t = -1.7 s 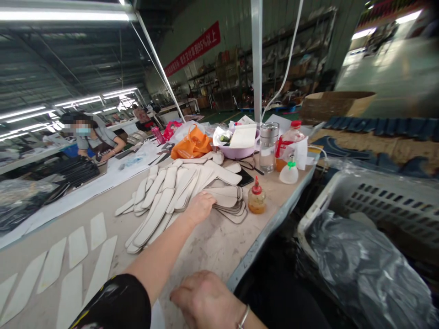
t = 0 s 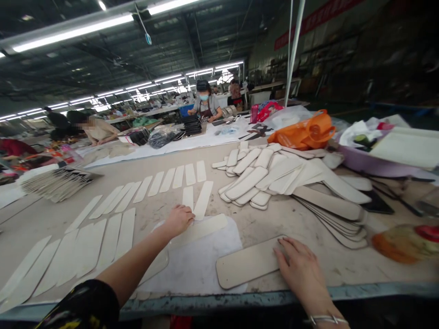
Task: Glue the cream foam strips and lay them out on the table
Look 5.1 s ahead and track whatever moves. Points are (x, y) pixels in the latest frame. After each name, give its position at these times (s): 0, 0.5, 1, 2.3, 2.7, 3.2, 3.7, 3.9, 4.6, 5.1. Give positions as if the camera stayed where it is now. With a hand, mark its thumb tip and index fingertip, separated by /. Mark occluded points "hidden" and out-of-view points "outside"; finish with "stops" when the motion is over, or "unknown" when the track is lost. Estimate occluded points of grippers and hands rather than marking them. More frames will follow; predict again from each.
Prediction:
cream foam strip: (188, 199) (189, 193) hidden hidden (227, 204) (233, 242) (229, 254) (243, 259) (252, 260) (254, 262)
cream foam strip: (203, 200) (203, 200) hidden (270, 208) (299, 224) stops
left hand: (193, 219)/(193, 221) (197, 205)/(198, 208) unknown
right hand: (279, 249)/(279, 241) (280, 247)/(278, 239) (262, 245)/(257, 236) (302, 229)/(293, 227) (338, 250)/(330, 247) (324, 247)/(312, 243) (282, 255)/(283, 253) (292, 252)/(292, 247) (294, 247)/(295, 248) (294, 248)/(295, 249)

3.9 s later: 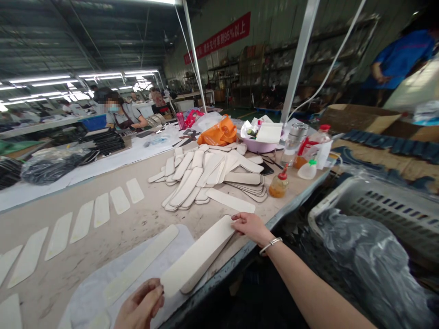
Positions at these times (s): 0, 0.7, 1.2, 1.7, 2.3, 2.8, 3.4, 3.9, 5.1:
cream foam strip: (198, 255) (208, 251) (210, 251) (212, 250) (210, 254) stops
left hand: (165, 284)/(162, 291) (177, 278)/(179, 287) (180, 276)/(180, 286) (180, 283)/(176, 283) (177, 301)/(188, 288) (177, 302)/(188, 289) stops
right hand: (231, 225)/(231, 221) (234, 221)/(235, 221) (234, 222)/(235, 222) (234, 222)/(235, 222) (235, 222)/(235, 219) (235, 222)/(235, 219) (235, 222)/(234, 218) (235, 222)/(234, 218) (213, 240)/(214, 219)

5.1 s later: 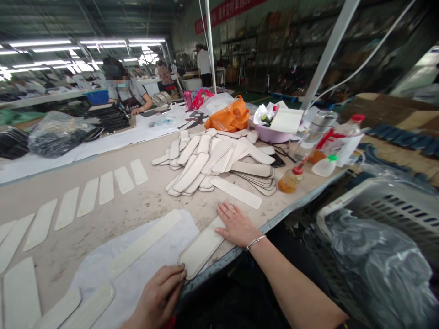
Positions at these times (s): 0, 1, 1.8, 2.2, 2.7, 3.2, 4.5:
beige rounded backing panel: (204, 248) (204, 248) (204, 242) (178, 165) (185, 167) stops
cream foam strip: (204, 247) (204, 247) (203, 240) (178, 163) (185, 166) stops
cream foam strip: (236, 192) (236, 192) (236, 192) (236, 192) (237, 191) (245, 197) (244, 198)
left hand: (179, 284)/(188, 277) (197, 286)/(199, 258) (192, 245)/(192, 241) (168, 153)/(165, 154) (242, 198)/(243, 199) (249, 188)/(248, 186) (262, 169)/(261, 173)
right hand: (215, 230)/(217, 209) (205, 251)/(206, 221) (233, 217)/(228, 207) (223, 226)/(222, 230) (261, 198)/(256, 198) (266, 203)/(265, 197) (262, 200)/(260, 195)

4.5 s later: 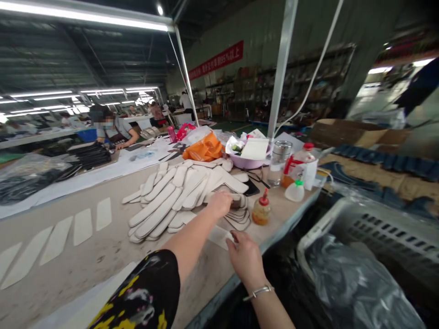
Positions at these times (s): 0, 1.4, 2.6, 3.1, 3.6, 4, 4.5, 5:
cream foam strip: (218, 236) (209, 230) (210, 230) (175, 264) (163, 317) (167, 317) (174, 312) (171, 314)
beige rounded backing panel: (229, 198) outside (167, 321) stops
left hand: (233, 201)/(233, 204) (208, 272)/(213, 272) (204, 242)/(205, 245) (119, 297)/(121, 288) outside outside outside outside
right hand: (231, 239)/(230, 232) (242, 245)/(240, 224) (234, 233)/(233, 228) (217, 245)/(220, 251) (213, 280)/(215, 289) (213, 281)/(216, 290) (211, 279)/(216, 288) (211, 280)/(218, 287)

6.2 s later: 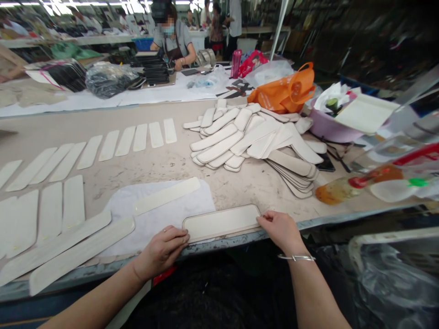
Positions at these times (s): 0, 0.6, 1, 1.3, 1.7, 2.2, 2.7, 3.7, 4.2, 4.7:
left hand: (184, 245)/(193, 239) (183, 245)/(192, 242) (183, 244)/(192, 239) (183, 244)/(192, 241) (185, 245)/(192, 242) (184, 245)/(192, 241) (176, 242)/(184, 233) (190, 230)/(198, 222) (197, 220)/(197, 220) (189, 209)/(191, 212)
right hand: (261, 218)/(263, 226) (261, 219)/(262, 225) (263, 220)/(261, 224) (263, 220)/(262, 223) (266, 217)/(270, 218) (208, 250)/(215, 216) (245, 218)/(254, 200) (243, 220)/(255, 200) (258, 212)/(257, 203) (270, 204)/(260, 200)

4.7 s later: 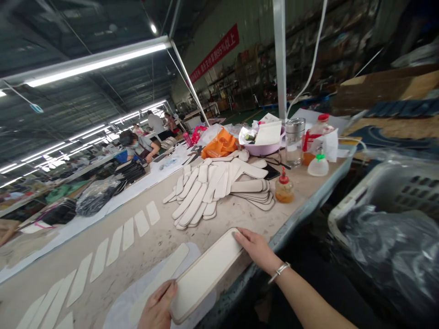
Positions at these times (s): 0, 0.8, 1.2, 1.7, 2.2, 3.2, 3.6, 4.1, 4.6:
cream foam strip: (206, 273) hidden hidden hidden hidden hidden (190, 200) stops
beige rounded backing panel: (207, 275) (200, 199) (200, 199) (200, 199) (200, 199) (185, 187) (190, 200) stops
beige rounded backing panel: (247, 186) (247, 186) (246, 186) (249, 186) (229, 243) (229, 243) (229, 243) (228, 250) (215, 279)
long cream foam strip: (159, 279) (159, 279) (159, 279) (159, 279) (159, 279) (159, 279) (159, 279) (172, 273) (169, 287)
left hand: (174, 281)/(180, 283) (236, 186)/(233, 179) (262, 193)/(258, 192) (249, 194)/(251, 195) (194, 248)/(199, 246) (180, 185)/(185, 182) (179, 216)/(183, 213) (182, 243)/(183, 242) (186, 250)/(183, 251)
right hand: (236, 233)/(233, 234) (228, 253)/(223, 253) (229, 257)/(223, 256) (227, 254)/(222, 251) (223, 306)/(208, 296) (212, 290)/(208, 276) (223, 251)/(219, 246) (237, 226)/(239, 212) (235, 232)/(234, 230)

